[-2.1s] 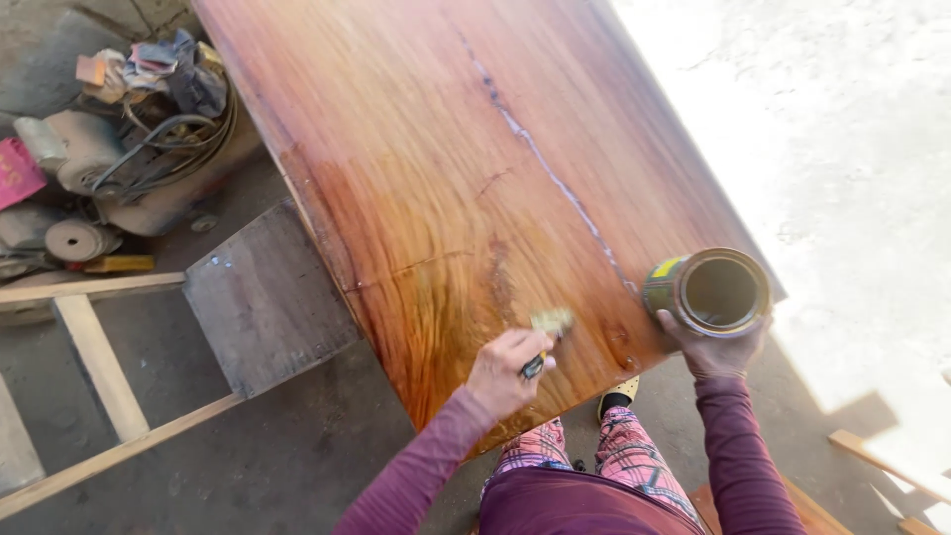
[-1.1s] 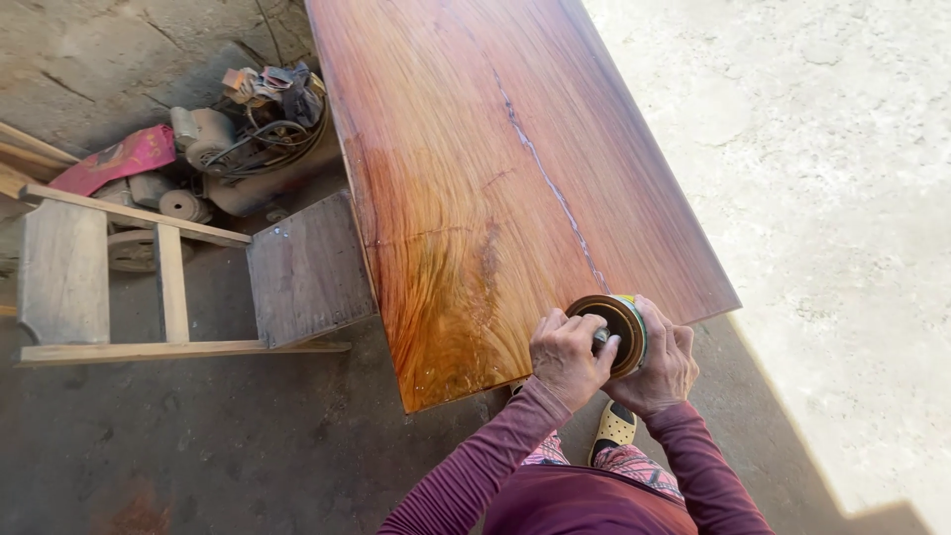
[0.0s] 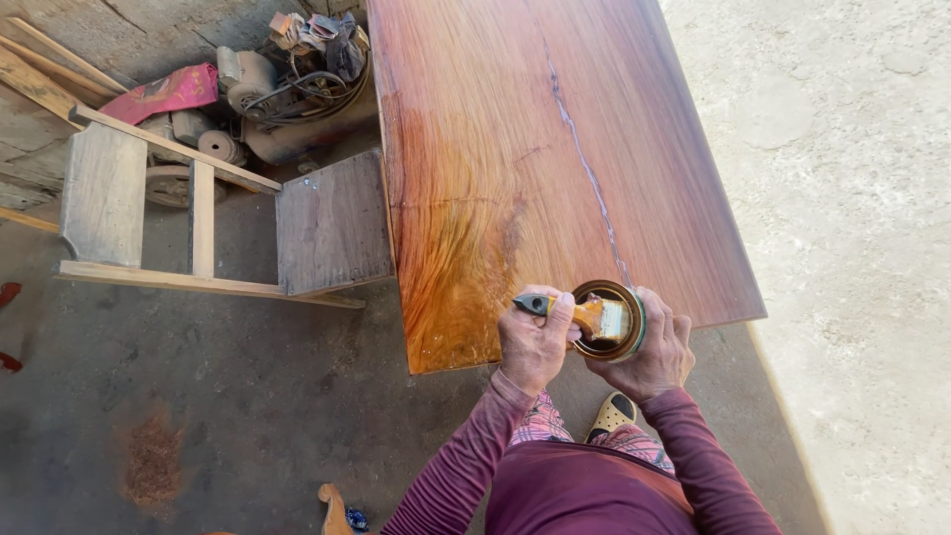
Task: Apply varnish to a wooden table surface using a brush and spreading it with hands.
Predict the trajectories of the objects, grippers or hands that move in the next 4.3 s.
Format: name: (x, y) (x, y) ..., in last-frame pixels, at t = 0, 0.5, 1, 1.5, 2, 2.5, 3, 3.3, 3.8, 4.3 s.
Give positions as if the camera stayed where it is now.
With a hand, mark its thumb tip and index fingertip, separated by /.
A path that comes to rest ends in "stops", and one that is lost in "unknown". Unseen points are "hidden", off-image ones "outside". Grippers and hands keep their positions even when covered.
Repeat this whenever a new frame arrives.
paintbrush with yellow handle: (580, 314) (567, 305) (527, 330) (523, 315) (477, 191) (493, 198) (510, 331) (475, 267) (494, 287) (516, 135)
open varnish can: (609, 321) (611, 323) (615, 319) (623, 303) (636, 303) (669, 335) (701, 308) (715, 304) (738, 304) (720, 299)
left hand: (568, 299)/(564, 300) (546, 291)/(544, 294) (505, 315)/(501, 316) (520, 315)/(513, 303) (484, 203)/(478, 191) (493, 202)/(491, 192) (506, 335)/(508, 326) (474, 270)/(477, 260) (499, 299)/(501, 288) (521, 140)/(520, 133)
right hand: (588, 350)/(638, 291) (590, 354)/(643, 293) (595, 347)/(650, 293) (594, 330)/(653, 281) (597, 327)/(665, 289) (629, 349)/(701, 321) (667, 330)/(732, 292) (684, 330)/(751, 293) (700, 333)/(731, 284) (684, 327)/(730, 276)

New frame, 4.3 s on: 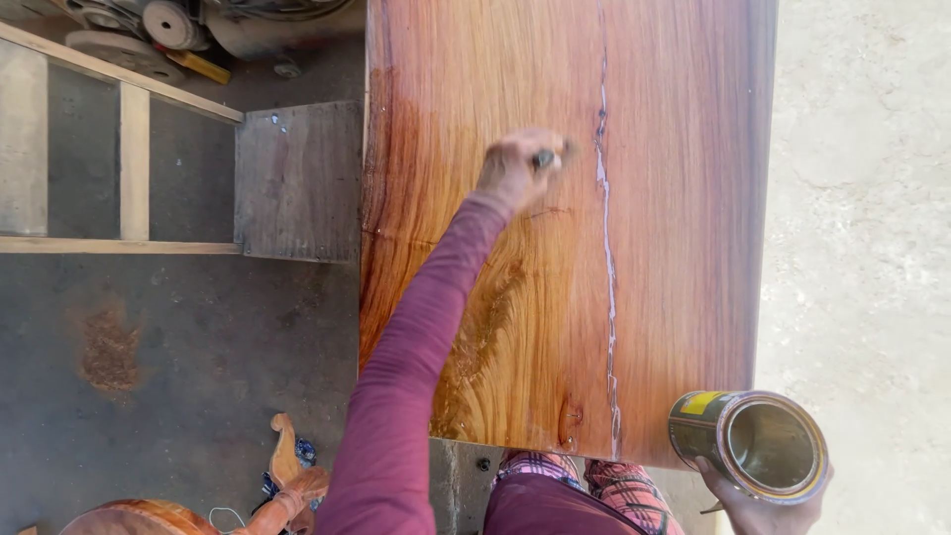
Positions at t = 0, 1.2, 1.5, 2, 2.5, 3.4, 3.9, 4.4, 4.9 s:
paintbrush with yellow handle: (551, 155) (567, 397) (530, 426) (564, 429) (609, 443) (541, 391) (560, 478) (556, 482) (526, 468)
open varnish can: (752, 443) (726, 441) (719, 445) (770, 485) outside outside (628, 471) (556, 484) (551, 461)
left hand: (556, 162)/(556, 153) (559, 420)/(570, 408) (528, 437)/(529, 425) (581, 458)/(580, 456) (610, 456)/(607, 448) (548, 397)/(545, 387) (541, 480)/(531, 462) (558, 501)/(567, 479) (538, 462)/(527, 455)
right hand: (699, 462)/(771, 416) (683, 469)/(765, 429) (674, 476)/(756, 432) (719, 501)/(813, 475) outside/(917, 531) outside/(843, 503) (591, 499)/(649, 441) (528, 512)/(574, 444) (517, 491)/(574, 430)

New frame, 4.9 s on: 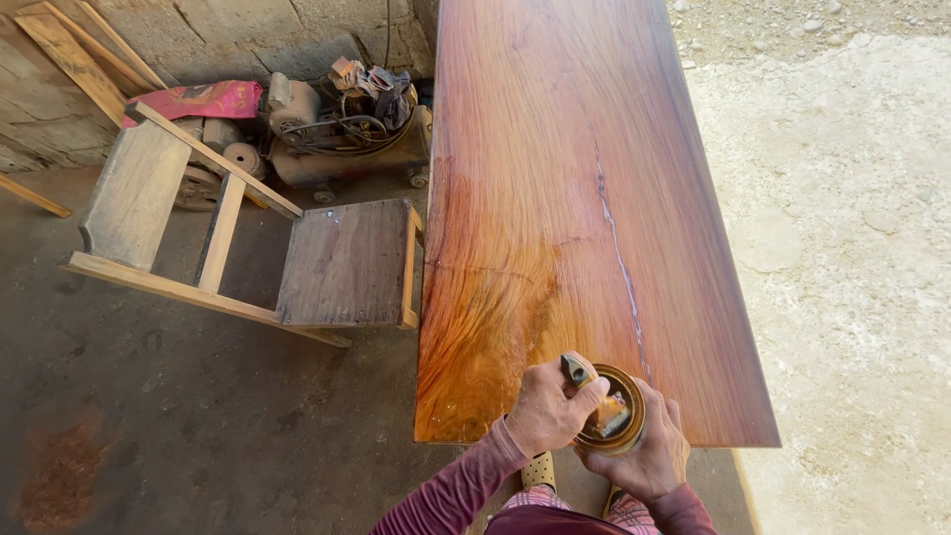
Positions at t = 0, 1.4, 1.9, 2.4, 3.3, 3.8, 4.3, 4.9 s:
paintbrush with yellow handle: (596, 398) (598, 334) (593, 249) (613, 228) (631, 224) (669, 292) (717, 396) (700, 344)
open varnish can: (609, 410) (748, 365) (772, 380) (755, 403) (765, 399) (782, 397) (817, 435) (808, 431)
left hand: (606, 388)/(594, 391) (596, 327)/(591, 316) (594, 269)/(597, 257) (615, 230)/(612, 224) (632, 248)/(636, 232) (673, 292)/(664, 293) (714, 387)/(713, 382) (698, 338)/(697, 337)
right hand: (582, 445)/(627, 378) (698, 378)/(751, 349) (724, 394)/(789, 371) (709, 415)/(777, 388) (720, 412)/(800, 395) (734, 410)/(809, 390) (765, 442)/(825, 407) (758, 438)/(818, 407)

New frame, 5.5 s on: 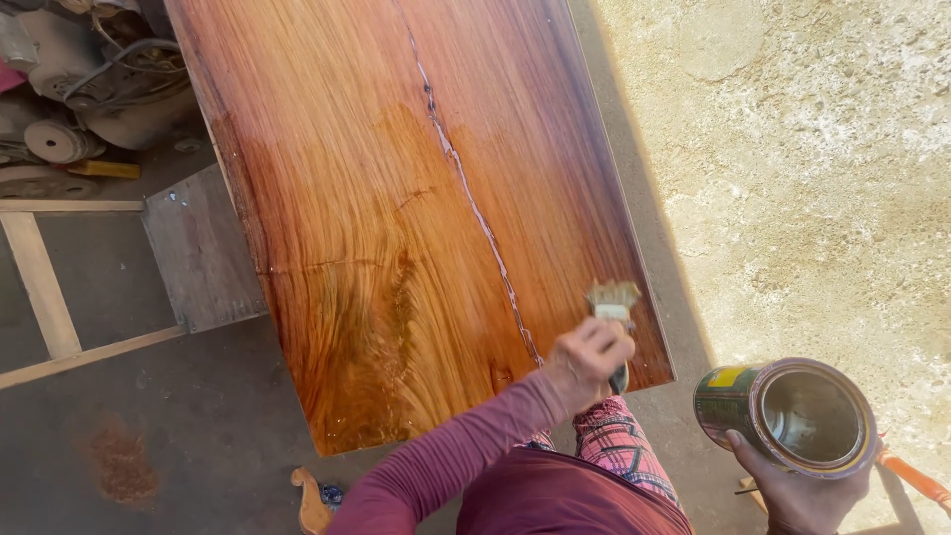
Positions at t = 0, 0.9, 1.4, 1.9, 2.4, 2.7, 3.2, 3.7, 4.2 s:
paintbrush with yellow handle: (612, 327) (564, 401) (460, 214) (503, 364) (480, 313) (459, 400) (437, 326) (385, 317) (476, 415)
open varnish can: (789, 418) (744, 435) (726, 436) (705, 424) (692, 428) (694, 432) (688, 435) (686, 445) (703, 434)
left hand: (615, 363)/(624, 346) (562, 402)/(555, 397) (472, 232)/(469, 226) (502, 365)/(499, 367) (484, 341)/(488, 330) (455, 401)/(459, 404) (443, 342)/(445, 331) (381, 317)/(384, 317) (479, 419)/(479, 418)
right hand: (735, 437)/(832, 399) (695, 460)/(777, 418) (675, 465)/(755, 420) (657, 457)/(737, 411) (649, 463)/(727, 412) (652, 467)/(712, 408) (644, 471)/(701, 409) (642, 484)/(686, 423) (665, 465)/(737, 422)

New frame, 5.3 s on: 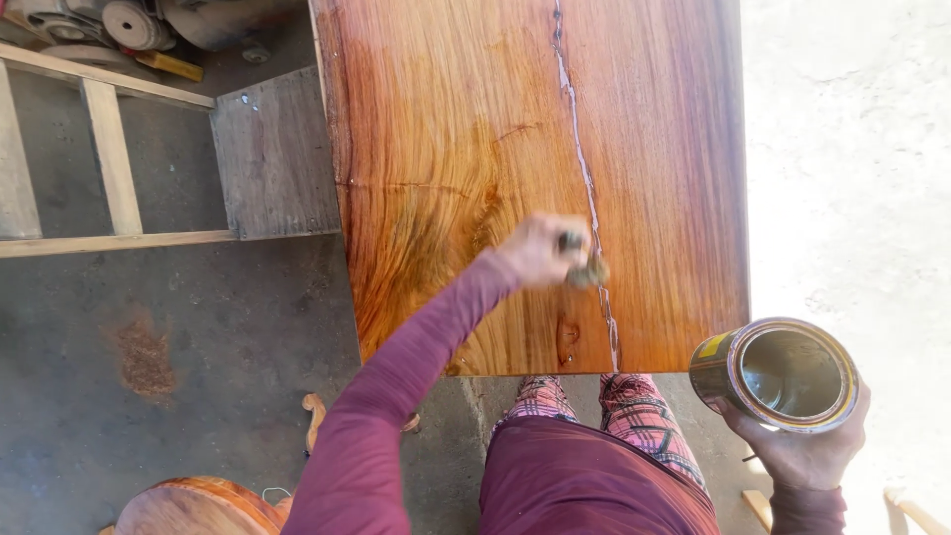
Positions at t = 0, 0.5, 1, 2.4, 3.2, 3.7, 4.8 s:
paintbrush with yellow handle: (581, 257) (592, 244) (507, 176) (571, 448) (528, 412) (512, 424) (541, 326)
open varnish can: (777, 374) (766, 372) (746, 390) (594, 415) (558, 419) (557, 408) (687, 381)
left hand: (584, 254)/(582, 257) (587, 273)/(597, 260) (515, 196)/(512, 188) (582, 460)/(583, 440) (546, 423)/(531, 403) (513, 417)/(503, 412) (542, 325)/(528, 317)
right hand: (717, 403)/(805, 358) (709, 400)/(798, 360) (691, 419)/(775, 371) (567, 454)/(618, 377) (543, 453)/(583, 384) (543, 445)/(585, 376) (630, 400)/(682, 351)

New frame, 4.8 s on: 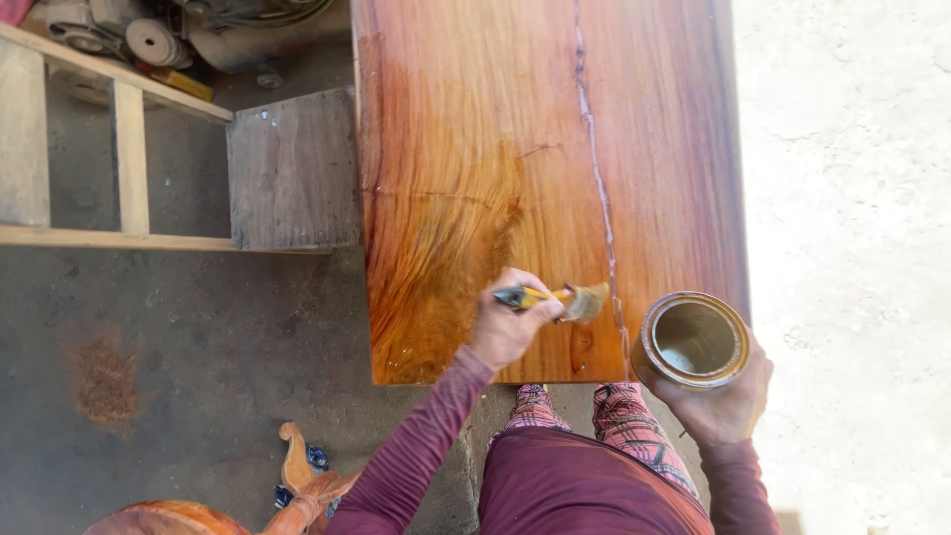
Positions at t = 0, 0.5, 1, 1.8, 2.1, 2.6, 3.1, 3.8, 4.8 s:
paintbrush with yellow handle: (553, 300) (609, 162) (644, 231) (591, 154) (574, 257) (505, 181) (443, 258) (413, 350) (357, 289)
open varnish can: (691, 343) (792, 363) (796, 355) (785, 351) (755, 351) (727, 352) (696, 349) (668, 348) (722, 353)
left hand: (553, 299)/(541, 292) (615, 178)/(613, 166) (650, 234)/(648, 233) (596, 157)/(596, 149) (568, 273)/(574, 269) (507, 201)/(511, 189) (442, 259)/(445, 254) (411, 358)/(415, 358) (379, 293)/(365, 287)
right hand: (638, 362)/(686, 317) (732, 379)/(825, 356) (738, 371)/(841, 356) (727, 368)/(802, 335) (699, 374)/(750, 336) (677, 383)/(723, 344) (654, 383)/(690, 339) (631, 385)/(667, 342) (687, 390)/(729, 326)

